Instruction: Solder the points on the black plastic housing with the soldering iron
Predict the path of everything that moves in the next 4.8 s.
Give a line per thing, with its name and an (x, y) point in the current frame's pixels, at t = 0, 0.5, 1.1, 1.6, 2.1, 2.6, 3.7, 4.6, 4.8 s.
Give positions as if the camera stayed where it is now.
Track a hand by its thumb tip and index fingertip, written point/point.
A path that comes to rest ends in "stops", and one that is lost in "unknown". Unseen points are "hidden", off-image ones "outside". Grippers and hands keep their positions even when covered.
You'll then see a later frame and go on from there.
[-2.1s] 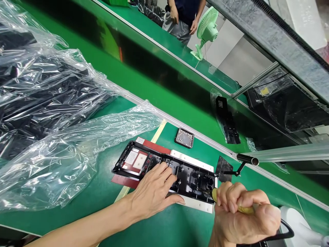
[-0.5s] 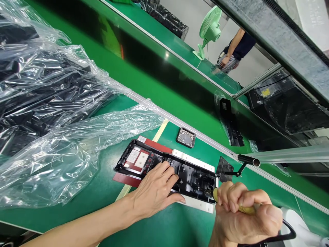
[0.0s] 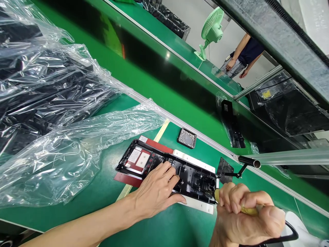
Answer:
yellow-handled soldering iron: (241, 207) (242, 206) (240, 205) (239, 205) (239, 205) (240, 205) (246, 212) (260, 210) (253, 203)
left hand: (186, 200)/(177, 181) (186, 200)/(178, 181) (186, 199)/(178, 179) (186, 200)/(180, 176) stops
right hand: (268, 207)/(247, 210) (271, 206)/(248, 210) (269, 207)/(246, 209) (268, 204)/(244, 208) (265, 204)/(245, 208) (268, 205)/(246, 209) (272, 211)/(249, 216) (321, 226)/(271, 214) (310, 213)/(263, 204)

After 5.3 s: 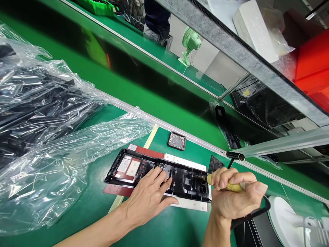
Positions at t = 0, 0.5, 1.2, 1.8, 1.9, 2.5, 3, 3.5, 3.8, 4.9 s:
yellow-handled soldering iron: (227, 185) (223, 182) (222, 177) (229, 171) (233, 169) (238, 170) (234, 170) stops
left hand: (176, 200)/(172, 179) (176, 199)/(172, 179) (174, 200)/(173, 180) (228, 163)/(223, 162) (234, 160)/(226, 168) (244, 154)/(242, 172) (233, 156)/(227, 173) (228, 155)/(228, 165) (233, 158)/(224, 172) (231, 161)/(229, 172)
right hand: (260, 183)/(234, 185) (247, 175)/(230, 181) (237, 162)/(222, 173) (236, 161)/(219, 153) (238, 161)/(223, 149) (235, 160)/(223, 149) (235, 161)/(222, 155) (237, 163)/(229, 151) (236, 164)/(220, 161) (237, 164)/(221, 167)

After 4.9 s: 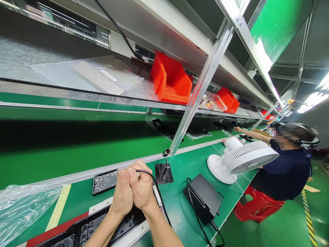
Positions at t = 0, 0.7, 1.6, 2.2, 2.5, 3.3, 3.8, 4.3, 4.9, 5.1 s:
left hand: (125, 171)/(144, 175) (121, 172)/(135, 178) (123, 166)/(140, 178) (122, 167)/(140, 177) (121, 168)/(138, 177) (122, 166)/(137, 177) (124, 166)/(139, 177) (123, 166)/(135, 177) stops

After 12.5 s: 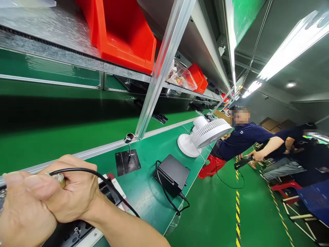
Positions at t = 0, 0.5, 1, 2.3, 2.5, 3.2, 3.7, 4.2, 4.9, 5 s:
yellow-handled soldering iron: hidden hidden (52, 183) (37, 201) (39, 200) (30, 206) (39, 203) (42, 202) (30, 208) (31, 208)

